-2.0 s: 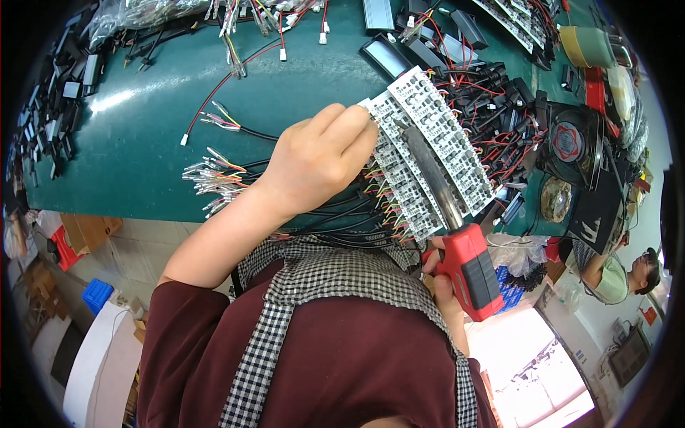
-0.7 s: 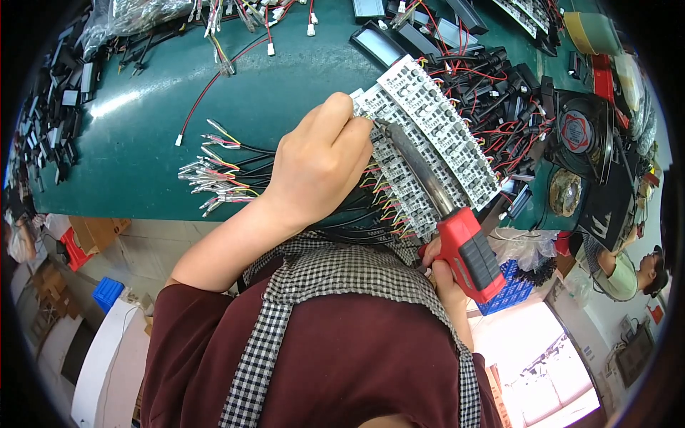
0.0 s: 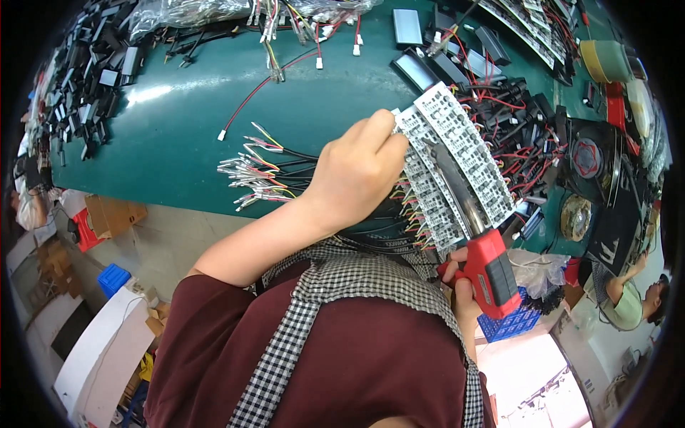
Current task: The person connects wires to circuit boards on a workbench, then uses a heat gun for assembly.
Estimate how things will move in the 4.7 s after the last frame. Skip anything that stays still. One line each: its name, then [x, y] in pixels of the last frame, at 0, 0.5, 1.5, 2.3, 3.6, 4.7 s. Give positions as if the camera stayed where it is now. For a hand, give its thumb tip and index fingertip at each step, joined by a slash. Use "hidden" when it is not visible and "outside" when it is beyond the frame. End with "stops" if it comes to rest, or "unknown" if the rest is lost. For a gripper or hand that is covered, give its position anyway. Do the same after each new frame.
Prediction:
red soldering gun: [486, 251] [473, 238] [497, 260] [556, 241] [544, 247] [535, 229]
black cable with colored leads: hidden hidden outside [439, 248] [456, 261] [447, 257]
left hand: [391, 147]/[398, 141] [391, 147]/[391, 143] outside [418, 266]/[406, 253] [458, 267]/[462, 252] [451, 265]/[450, 249]
right hand: [453, 276]/[455, 248] [442, 268]/[448, 246] [467, 290]/[480, 254] [488, 261]/[524, 234] [482, 269]/[517, 239] [468, 263]/[500, 232]

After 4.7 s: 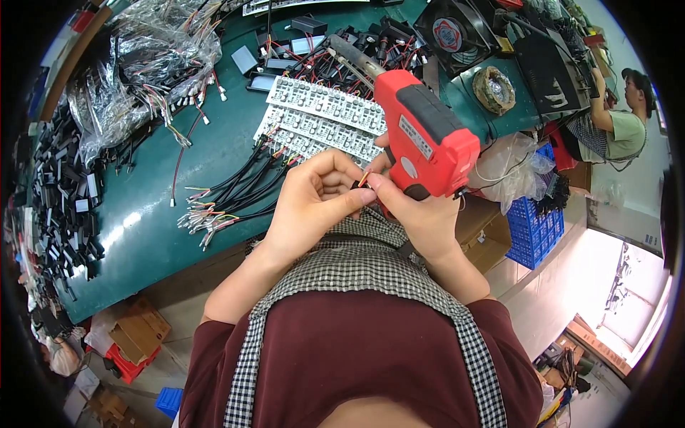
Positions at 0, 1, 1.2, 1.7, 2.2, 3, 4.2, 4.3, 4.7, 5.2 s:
red soldering gun: [410, 109] [411, 112] [406, 112] [408, 117] [422, 139] [414, 169] [419, 177] [420, 178] stops
black cable with colored leads: [355, 185] [357, 181] [357, 184] [352, 194] [219, 181] [230, 180] stops
left hand: [367, 191]/[359, 179] [355, 181]/[352, 182] [352, 183]/[349, 184] [352, 200]/[350, 202] [276, 151]/[280, 135] [287, 155]/[288, 138] [287, 154]/[286, 141] [288, 153]/[286, 142] [289, 156]/[289, 140] [288, 160]/[290, 136]
right hand: [373, 177]/[384, 136] [369, 182]/[377, 138] [366, 180]/[376, 139] [366, 188]/[378, 139] [416, 195]/[405, 154] [394, 218]/[405, 201] [404, 226]/[405, 181] [404, 227]/[409, 180] [403, 234]/[409, 187] [403, 226]/[406, 180]

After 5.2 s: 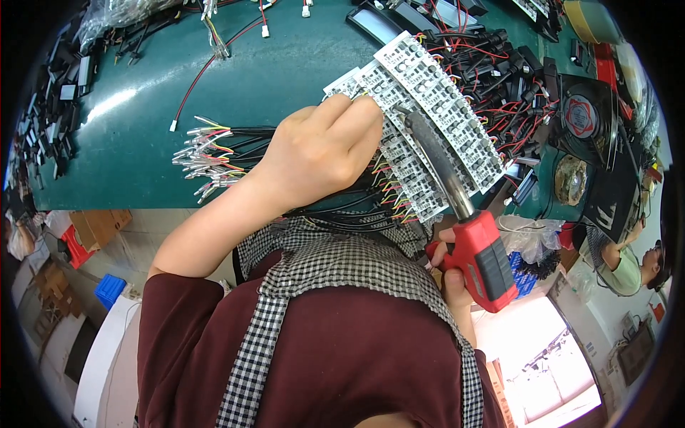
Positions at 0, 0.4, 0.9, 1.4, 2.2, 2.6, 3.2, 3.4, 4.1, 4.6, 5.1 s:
red soldering gun: [477, 235] [474, 235] [466, 230] [470, 233] [473, 238] [469, 227] [471, 229] [464, 225] [491, 239] [494, 243] [490, 246]
black cable with colored leads: [267, 129] [268, 134] [267, 134] [266, 134] [268, 133] [271, 134] [272, 133] [273, 132] [280, 130] [300, 122] hidden
left hand: [354, 136]/[375, 111] [361, 133]/[365, 123] [360, 137]/[362, 134] [360, 136]/[373, 120] [363, 138]/[382, 116] [363, 142]/[384, 117] [362, 143]/[381, 118] [365, 142]/[385, 117] [367, 142]/[371, 135] [294, 27]/[286, 22] [187, 15]/outside
right hand: [437, 272]/[458, 217] [431, 269]/[455, 221] [417, 266]/[448, 224] [426, 269]/[456, 223] [438, 274]/[459, 222] [431, 261]/[440, 230] [434, 264]/[443, 229] [428, 258]/[437, 231] [459, 278]/[468, 230] [462, 275]/[471, 233] [457, 280]/[467, 238]

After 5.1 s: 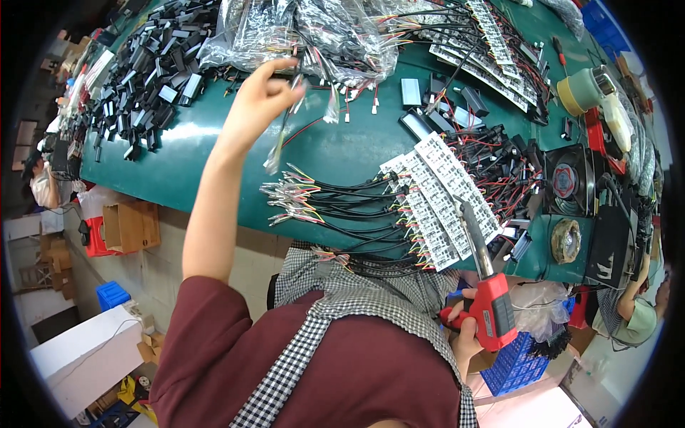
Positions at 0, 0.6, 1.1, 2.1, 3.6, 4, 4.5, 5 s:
red soldering gun: [492, 292] [491, 297] [509, 239] [511, 244] [481, 301] [479, 296] [474, 288] [478, 283]
black cable with colored leads: hidden [264, 90] [421, 264] [435, 263] [380, 184] [376, 188] [378, 182] [372, 183]
left hand: [298, 88]/[289, 65] [276, 109]/[265, 106] [431, 257]/[433, 260] [437, 266]/[438, 262] [396, 181]/[388, 189] [396, 183]/[388, 188] stops
right hand: [465, 319]/[474, 290] [460, 325]/[473, 293] [443, 274]/[477, 244] [454, 268]/[479, 245] [438, 322]/[461, 284] [436, 319]/[467, 279] [435, 308]/[448, 287] [437, 309]/[449, 288]

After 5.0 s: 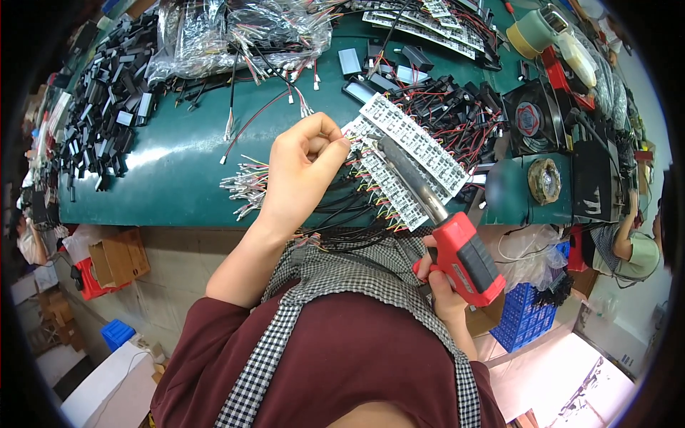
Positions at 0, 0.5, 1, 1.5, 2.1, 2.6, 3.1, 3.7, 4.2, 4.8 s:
red soldering gun: [456, 235] [486, 232] [476, 243] [463, 235] [464, 238] [469, 238] [470, 241] [464, 244] stops
black cable with colored leads: [321, 152] [253, 147] [301, 170] stops
left hand: [345, 141]/[339, 148] [334, 137]/[340, 123] [365, 173]/[369, 163] [365, 172]/[367, 168] [365, 173]/[367, 169] [366, 173]/[369, 167] [366, 175]/[369, 165] [367, 179]/[374, 165] stops
right hand: [418, 269]/[427, 246] [451, 257]/[473, 224] [450, 273]/[443, 248] [441, 264]/[442, 240] [436, 267]/[441, 246] [444, 269]/[451, 236] [447, 273]/[451, 240] [439, 276]/[446, 246] [428, 281]/[444, 248] [427, 284]/[443, 252]

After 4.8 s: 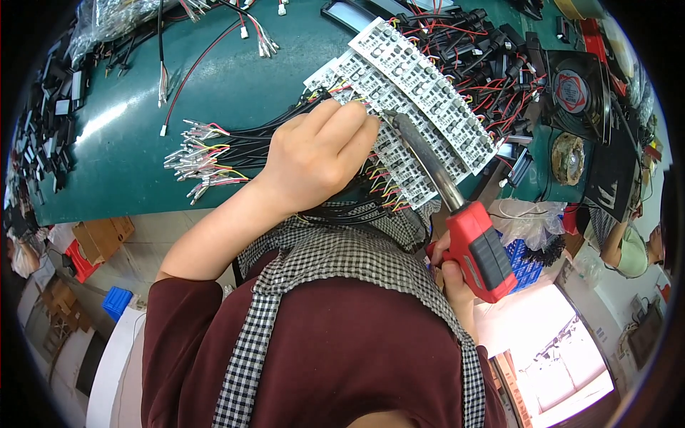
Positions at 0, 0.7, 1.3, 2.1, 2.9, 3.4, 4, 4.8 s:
red soldering gun: [471, 226] [463, 228] [478, 238] [468, 240] [474, 234] [469, 227] [478, 235] [483, 233]
black cable with colored leads: [161, 32] [161, 32] [161, 32] [161, 32] [161, 32] [161, 32] [161, 32] [176, 26]
left hand: [353, 136]/[371, 118] [359, 140]/[363, 135] [358, 147]/[379, 122] [358, 149]/[378, 120] [374, 127]/[375, 124] [375, 128]/[374, 127] [369, 125]/[372, 122] [176, 14]/[158, 7]
right hand: [427, 264]/[446, 223] [420, 264]/[447, 225] [432, 274]/[451, 231] [419, 266]/[454, 230] [442, 270]/[449, 229] [441, 264]/[444, 225] [441, 272]/[451, 226] [450, 270]/[463, 229]

